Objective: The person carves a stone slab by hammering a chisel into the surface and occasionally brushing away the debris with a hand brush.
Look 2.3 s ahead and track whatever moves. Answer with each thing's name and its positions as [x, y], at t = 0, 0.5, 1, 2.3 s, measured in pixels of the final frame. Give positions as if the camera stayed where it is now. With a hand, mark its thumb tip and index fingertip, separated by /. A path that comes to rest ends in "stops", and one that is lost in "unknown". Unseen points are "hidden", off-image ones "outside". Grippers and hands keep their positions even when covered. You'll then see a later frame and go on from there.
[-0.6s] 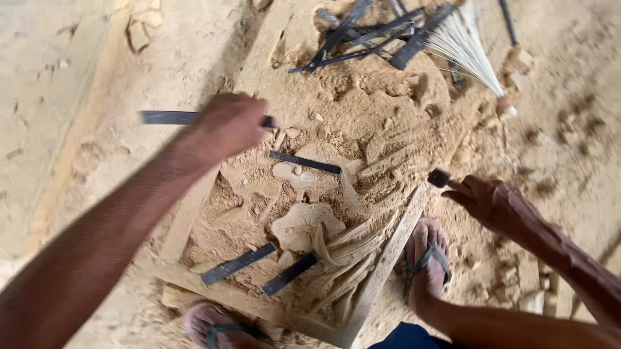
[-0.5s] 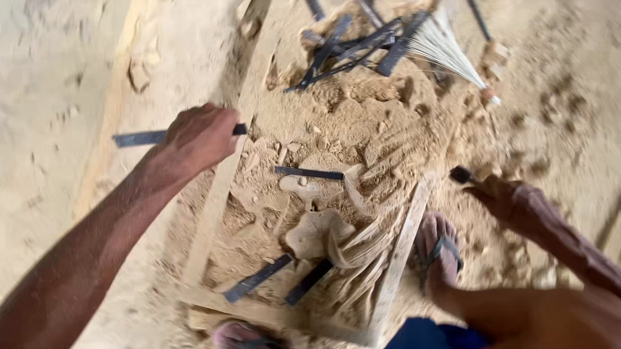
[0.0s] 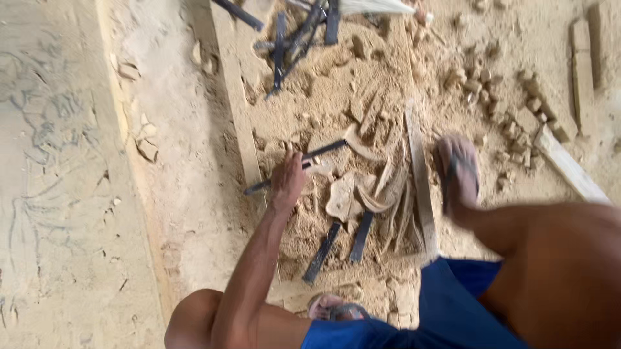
wide flat steel chisel: [276, 179] [274, 142] [267, 71] [310, 168]
narrow dark steel chisel: [322, 150] [324, 99] [325, 52] [303, 76]
small hammer with wooden handle: [460, 137] [477, 172] [435, 36] [362, 238]
left hand: [300, 173]/[297, 159] [295, 138]/[298, 127] [304, 62]/[295, 66] [336, 189]/[328, 186]
right hand: [554, 253]/[570, 265] [482, 189]/[495, 202] [433, 51]/[441, 66] [351, 235]/[347, 259]

